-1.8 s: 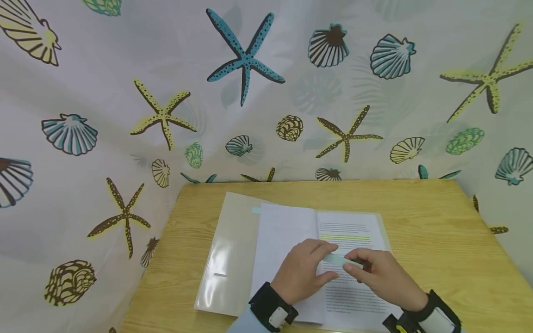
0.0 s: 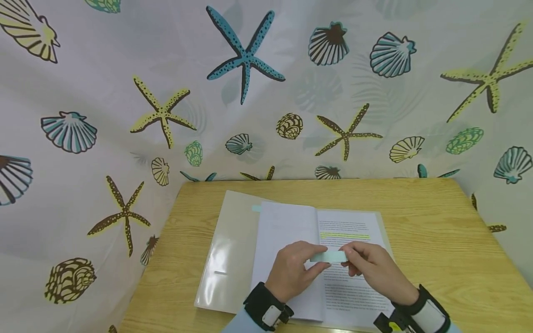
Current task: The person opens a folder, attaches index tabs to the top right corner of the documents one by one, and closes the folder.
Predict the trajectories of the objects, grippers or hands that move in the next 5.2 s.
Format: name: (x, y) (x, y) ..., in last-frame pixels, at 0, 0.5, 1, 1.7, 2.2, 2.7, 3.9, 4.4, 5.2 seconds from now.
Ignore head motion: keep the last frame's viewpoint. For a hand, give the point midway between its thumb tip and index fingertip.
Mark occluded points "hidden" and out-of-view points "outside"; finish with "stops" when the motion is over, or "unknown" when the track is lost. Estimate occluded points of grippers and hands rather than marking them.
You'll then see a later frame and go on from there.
pad of light blue index tabs: (328, 256) (333, 258) (334, 249) (335, 251) (338, 248) (349, 243) (404, 261) (405, 268) (406, 271)
single light blue index tab: hidden hidden hidden (328, 257) (327, 257) (325, 262) (316, 268) stops
left hand: (328, 252) (329, 252) (329, 257) (329, 260) (326, 264) (323, 272) (313, 276) stops
right hand: (337, 248) (334, 254) (334, 247) (335, 248) (341, 245) (351, 241) (402, 255) (402, 264) (396, 254)

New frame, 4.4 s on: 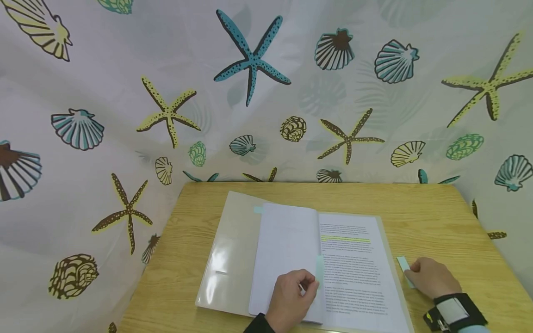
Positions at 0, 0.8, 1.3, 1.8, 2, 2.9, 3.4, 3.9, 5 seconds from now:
single light blue index tab: (320, 269) (320, 268) (332, 264) (337, 263) (339, 262) (336, 261) (338, 259) (363, 230) (366, 223)
left hand: (316, 278) (318, 277) (329, 272) (334, 271) (333, 267) (334, 256) (336, 253) (341, 242) (361, 252)
right hand: (403, 267) (398, 256) (349, 256) (336, 258) (337, 258) (342, 262) (339, 249) (362, 224) (365, 217)

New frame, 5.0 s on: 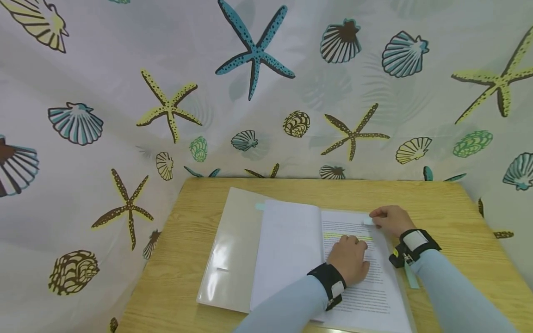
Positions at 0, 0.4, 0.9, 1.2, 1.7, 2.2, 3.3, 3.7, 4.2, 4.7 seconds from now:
left hand: (364, 250) (367, 261) (366, 263) (366, 264) (367, 263) (367, 261) (369, 256) stops

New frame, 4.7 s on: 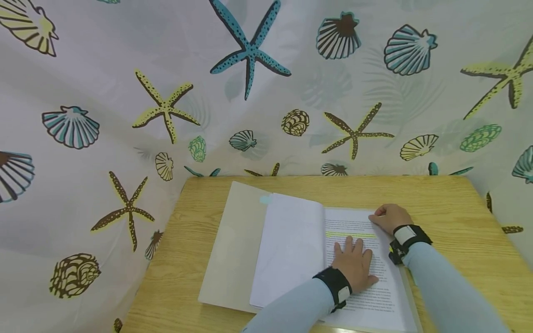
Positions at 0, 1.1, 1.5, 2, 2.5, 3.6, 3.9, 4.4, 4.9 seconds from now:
left hand: (369, 261) (369, 264) (369, 264) (369, 265) (369, 265) (368, 264) (369, 265) (368, 264) (352, 271)

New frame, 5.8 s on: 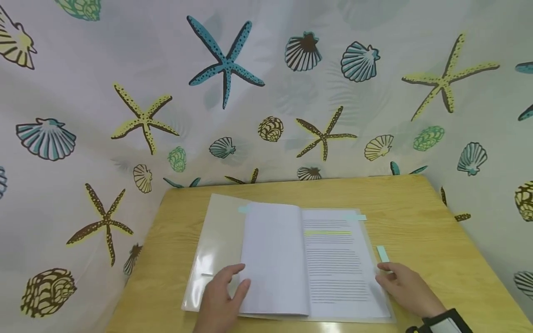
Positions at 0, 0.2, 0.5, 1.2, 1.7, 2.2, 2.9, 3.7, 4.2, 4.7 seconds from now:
beige folder with documents: (294, 261) (294, 261) (294, 261) (297, 260) (298, 259) (292, 258) (281, 259) (299, 256) (301, 256) (301, 260)
left hand: (250, 267) (219, 263) (190, 263) (197, 272) (197, 271) (196, 261) (213, 260) (268, 261) (290, 274) unknown
right hand: (372, 265) (375, 267) (374, 269) (371, 271) (370, 268) (362, 270) (342, 270) (339, 261) (345, 251) unknown

